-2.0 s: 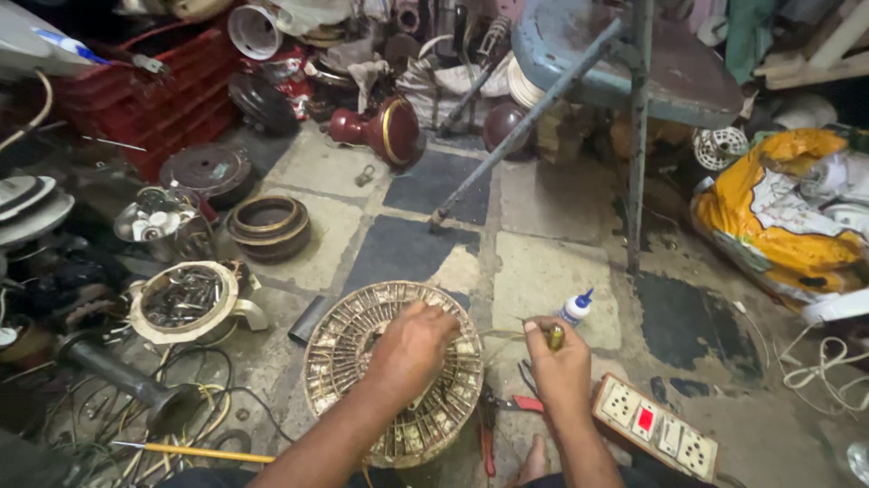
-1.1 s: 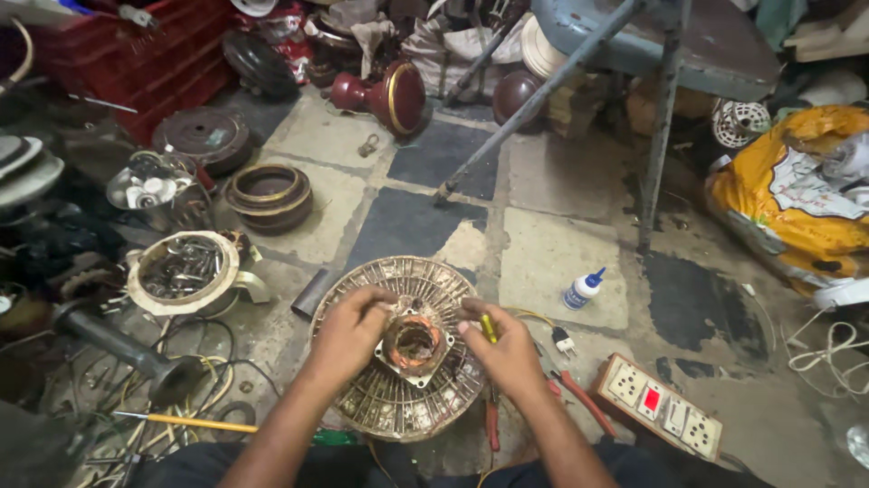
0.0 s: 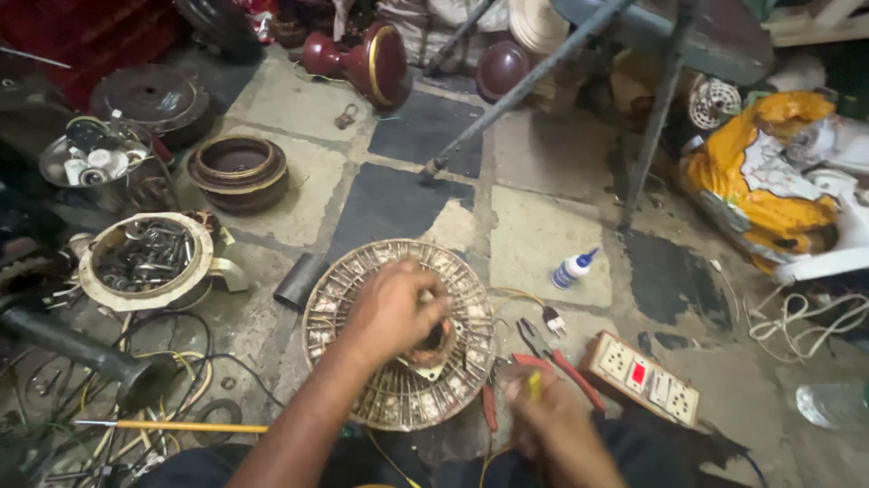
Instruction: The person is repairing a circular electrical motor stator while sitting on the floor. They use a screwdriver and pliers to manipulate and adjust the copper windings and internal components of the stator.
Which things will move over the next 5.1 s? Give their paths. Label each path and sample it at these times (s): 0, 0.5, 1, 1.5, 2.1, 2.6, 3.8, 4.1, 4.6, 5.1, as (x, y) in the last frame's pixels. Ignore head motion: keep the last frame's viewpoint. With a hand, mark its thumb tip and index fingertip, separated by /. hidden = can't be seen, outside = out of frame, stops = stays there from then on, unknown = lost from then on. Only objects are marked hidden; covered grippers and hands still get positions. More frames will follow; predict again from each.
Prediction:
small yellow-handled screwdriver: (534, 386) (482, 420) outside (432, 463) stops
red-handled wire stripper: (494, 384) (494, 384) (494, 384) (494, 384) (486, 394) (499, 369) (527, 364) (604, 392) (619, 364) (699, 394)
motor stator with copper windings: (429, 339) (464, 359) (464, 359) (423, 341) (416, 330) (420, 332) (419, 331) (419, 329) (419, 331) (414, 336)
yellow wire with plug: (523, 297) (523, 297) (523, 297) (523, 297) (523, 297) (523, 297) (495, 286) (496, 283) (500, 275) (514, 291)
left hand: (447, 304)/(435, 294) (358, 273)/(365, 248) (371, 337)/(374, 319) (417, 294)/(414, 298) (442, 311)/(442, 313) (442, 310)/(440, 312) (462, 296)/(466, 289) (462, 294)/(469, 290) (462, 294)/(470, 289) (456, 294)/(463, 283)
right hand: (512, 394)/(512, 384) (508, 452)/(499, 419) outside (545, 409)/(538, 374) (483, 418)/(507, 344) (495, 394)/(518, 351) (536, 391)/(531, 332) (588, 402)/(600, 349) (596, 381)/(623, 341) (722, 405)/(689, 383)

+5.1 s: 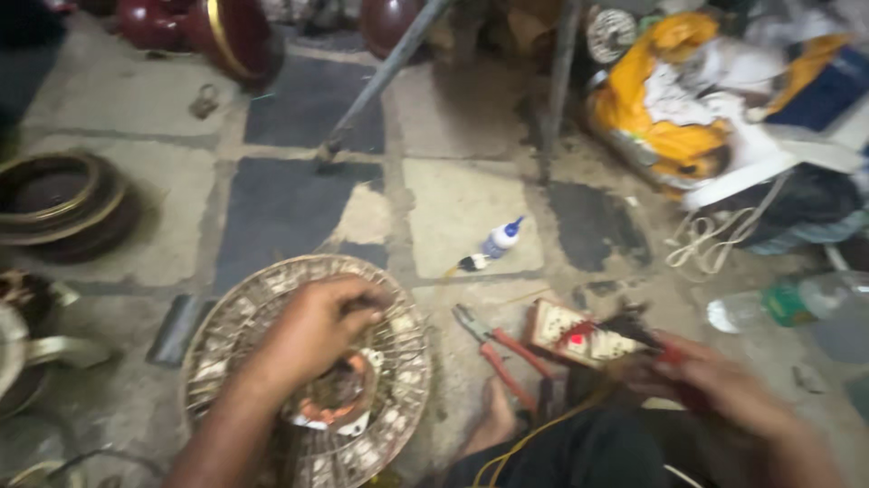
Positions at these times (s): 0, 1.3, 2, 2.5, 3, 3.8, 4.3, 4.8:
red-handled wire stripper: (652, 346) (623, 434) (423, 378) (488, 340) (495, 318) (502, 310) (583, 318) outside
motor stator with copper windings: (335, 393) (345, 390) (348, 386) (348, 379) (348, 386) (347, 394) (367, 371) (367, 371)
yellow wire with plug: (452, 271) (448, 273) (454, 274) (454, 274) (454, 274) (454, 274) (454, 274) (420, 464)
left hand: (380, 317)/(387, 300) (381, 305)/(382, 305) (383, 306)/(371, 312) (315, 260)/(326, 213) (371, 330)/(370, 329) (366, 303)/(370, 291) (281, 422)/(297, 422) (436, 476)/(411, 458)
right hand: (679, 360)/(643, 340) (624, 438)/(605, 382) (431, 413)/(417, 338) (489, 369)/(489, 317) (494, 343)/(502, 306) (500, 330)/(510, 300) (561, 327)/(571, 308) outside

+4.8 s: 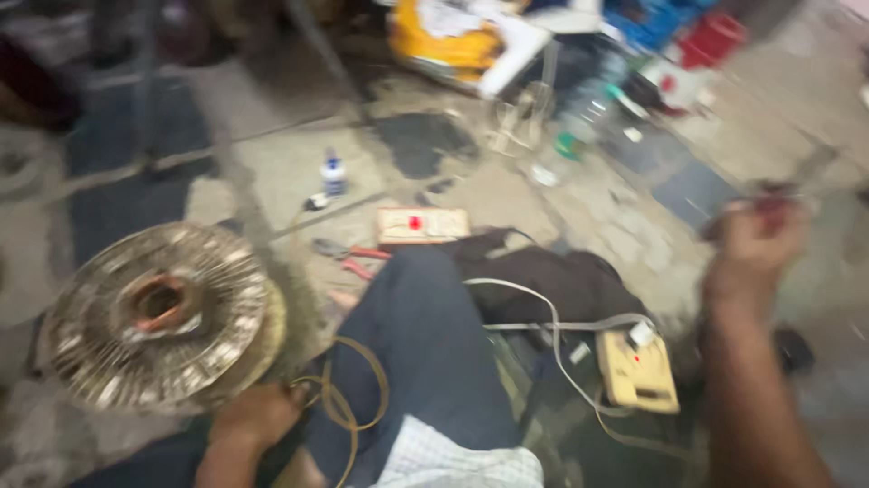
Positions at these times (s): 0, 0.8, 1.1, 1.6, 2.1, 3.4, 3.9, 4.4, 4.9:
red-handled wire stripper: (774, 210) (413, 286) (314, 336) (277, 421) (280, 445) (149, 432) (145, 421) (155, 425) (155, 425)
motor stator with copper windings: (163, 304) (163, 304) (163, 304) (163, 304) (163, 304) (163, 304) (163, 304) (98, 325) (105, 321)
yellow wire with plug: (339, 386) (289, 427) (235, 222) stops
left hand: (302, 385)/(287, 386) (227, 429)/(222, 408) (310, 338)/(300, 332) (244, 414)/(230, 398) (255, 452)/(260, 443) (95, 441)/(90, 438) (96, 438)/(40, 454) (127, 310)/(120, 280) (124, 299)/(123, 285)
right hand: (741, 201)/(762, 192) (398, 292)/(401, 242) (303, 360)/(290, 294) (285, 425)/(236, 373) (445, 281)/(448, 255) (388, 285)/(390, 260) (166, 328)/(172, 314) (153, 292)/(147, 284) (176, 283)/(171, 276)

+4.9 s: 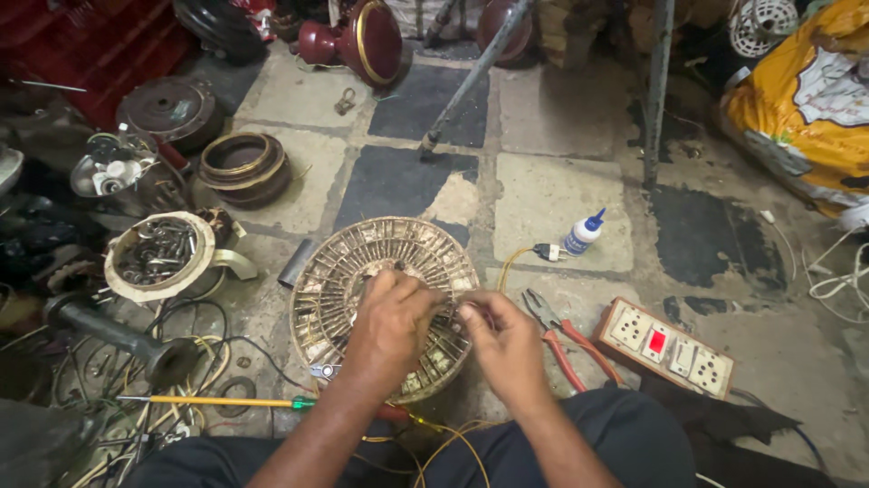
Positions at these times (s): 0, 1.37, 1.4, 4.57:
motor stator with copper windings: (407, 301) (392, 316) (391, 316) (386, 344)
left hand: (437, 306)/(444, 296) (437, 305)/(442, 295) (437, 305)/(442, 293) (281, 359)/(280, 342)
right hand: (465, 310)/(464, 300) (553, 294)/(537, 292) (552, 297)/(538, 295) outside

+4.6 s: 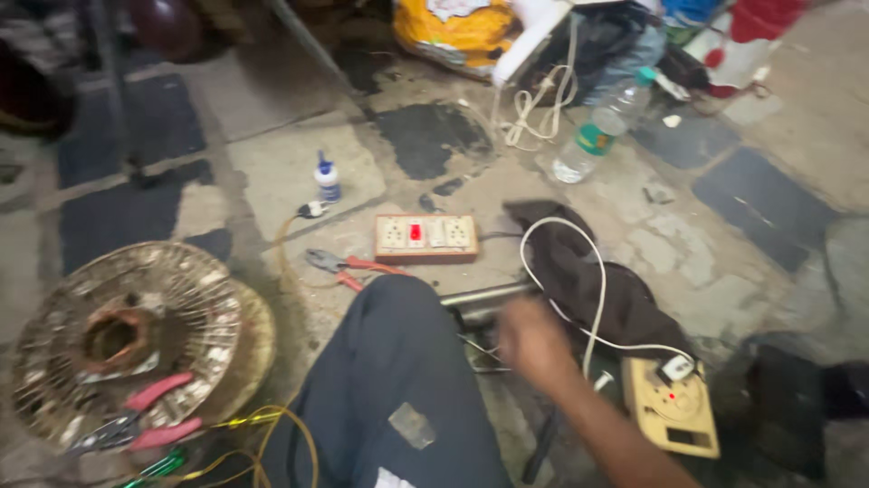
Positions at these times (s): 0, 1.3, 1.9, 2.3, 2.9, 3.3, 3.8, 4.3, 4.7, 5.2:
green-handled snips: hidden hidden (318, 365) (311, 344) (251, 321) (254, 320) (250, 325) (250, 323) (248, 323) (262, 319)
motor stator with copper windings: (119, 344) (119, 344) (119, 344) (114, 321) (89, 329) (87, 330) stops
thin red wire piece: hidden hidden hidden hidden (143, 264) (145, 269) (160, 267) (162, 262) (164, 256) (152, 240)
left hand: (63, 451)/(53, 437) (319, 390)/(317, 349) (104, 377)/(86, 355) (163, 316)/(167, 298) (134, 309)/(128, 311) (132, 309)/(128, 307) (132, 311)/(124, 303) (128, 312)/(119, 305) (129, 310)/(123, 302) (130, 313)/(110, 301)

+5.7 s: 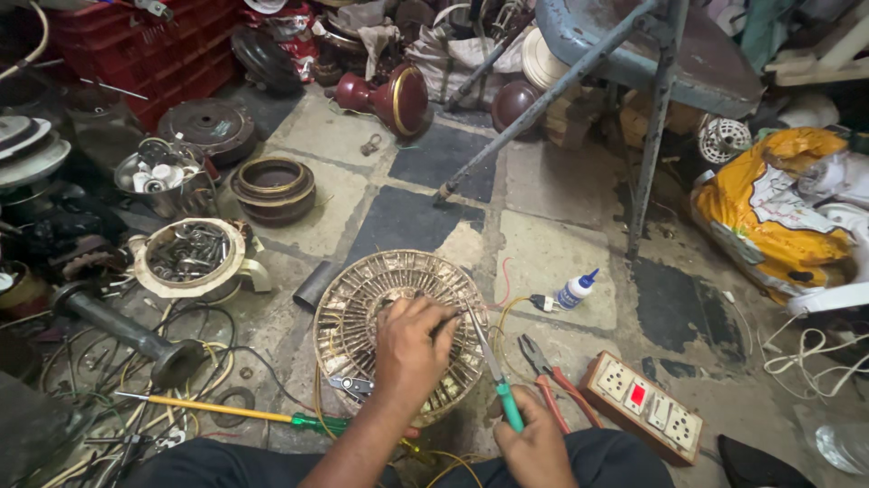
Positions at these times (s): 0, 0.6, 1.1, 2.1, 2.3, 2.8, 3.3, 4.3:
green-handled snips: (498, 380) (525, 369) (497, 403) (459, 430) stops
motor stator with copper windings: (410, 317) (418, 331) (418, 331) (429, 326) (419, 323) (415, 321) (425, 328) (418, 324)
thin red wire piece: (505, 282) (438, 216) hidden hidden hidden hidden hidden hidden
left hand: (453, 323)/(452, 313) (410, 275)/(410, 265) (407, 420)/(404, 379) (434, 309)/(424, 298) (437, 340)/(426, 323) (426, 331)/(422, 321) (430, 317)/(427, 294) (441, 344)/(443, 328)
right hand: (502, 428)/(495, 404) (510, 420)/(507, 390) (498, 398)/(482, 407) (475, 403)/(482, 384) (464, 341)/(471, 321) (467, 315)/(462, 316) (466, 324)/(461, 313) (460, 329)/(459, 314)

